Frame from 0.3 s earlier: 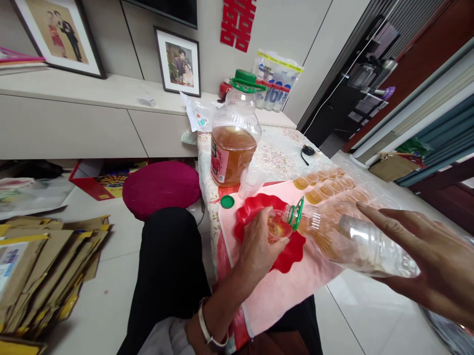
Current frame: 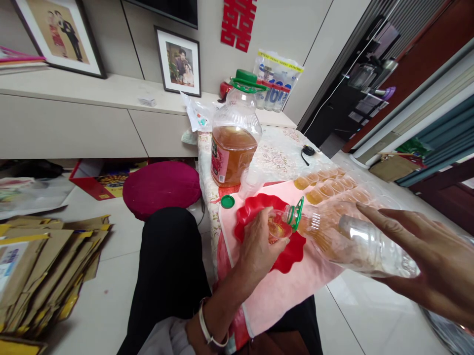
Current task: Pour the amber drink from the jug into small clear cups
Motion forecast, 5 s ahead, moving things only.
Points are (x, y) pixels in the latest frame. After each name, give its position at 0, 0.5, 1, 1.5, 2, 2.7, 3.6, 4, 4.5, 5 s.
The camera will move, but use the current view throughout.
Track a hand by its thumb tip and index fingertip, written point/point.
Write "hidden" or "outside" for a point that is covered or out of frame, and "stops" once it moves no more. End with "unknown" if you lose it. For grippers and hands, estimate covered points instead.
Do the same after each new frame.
clear plastic jug with green handle, uncapped: (352, 239) (351, 238) (351, 238) (352, 238) (352, 239) (352, 238) (349, 238) (345, 237) (339, 239) (386, 228)
right hand: (372, 258)/(362, 210) (370, 258)/(360, 209) (371, 258)/(361, 210) (372, 259)/(361, 211) (371, 260)/(360, 211) (370, 259)/(361, 210) (367, 259)/(357, 210) (364, 260)/(355, 210) (353, 263)/(358, 210) (384, 249)/(435, 201)

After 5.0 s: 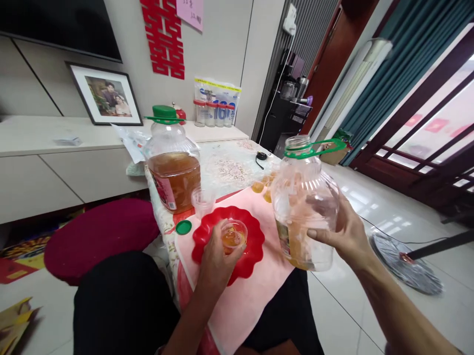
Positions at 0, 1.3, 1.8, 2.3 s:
clear plastic jug with green handle, uncapped: (305, 209) hidden (316, 234) (314, 236)
small clear plastic cup: (233, 238) (249, 197) (247, 189) (246, 190)
left hand: (242, 242)/(227, 221) (260, 199)/(244, 184) (252, 187)/(245, 179) (251, 186)/(243, 180)

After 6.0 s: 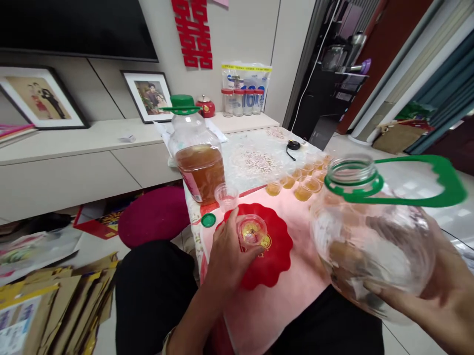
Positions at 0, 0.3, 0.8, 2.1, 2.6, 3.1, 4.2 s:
clear plastic jug with green handle, uncapped: (370, 242) (357, 241) (339, 242) (325, 235) (322, 235) stops
left hand: (261, 244)/(237, 210) (258, 241)/(243, 215) (258, 240)/(246, 214) stops
right hand: (368, 271)/(410, 214) (373, 274)/(388, 220) (368, 270)/(358, 215) (355, 252)/(331, 211) (351, 251)/(327, 209) stops

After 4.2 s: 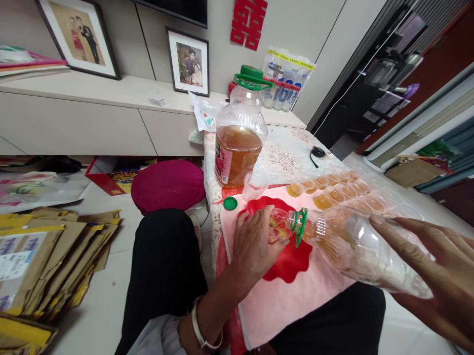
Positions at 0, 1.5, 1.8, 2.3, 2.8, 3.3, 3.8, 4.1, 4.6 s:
clear plastic jug with green handle, uncapped: (358, 248) (359, 246) (359, 247) (359, 247) (360, 246) (359, 245) (356, 244) (353, 245) (347, 249)
right hand: (385, 268)/(373, 223) (385, 266)/(371, 221) (384, 266)/(370, 221) (385, 266)/(371, 220) (387, 265)/(373, 220) (384, 267)/(371, 220) (383, 267)/(370, 221) (378, 268)/(369, 222) (375, 274)/(370, 228)

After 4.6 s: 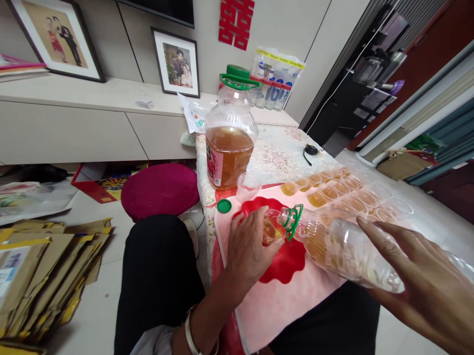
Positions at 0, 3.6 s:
small clear plastic cup: (271, 228) (306, 205)
left hand: (276, 238)/(268, 209) (292, 202)/(294, 177)

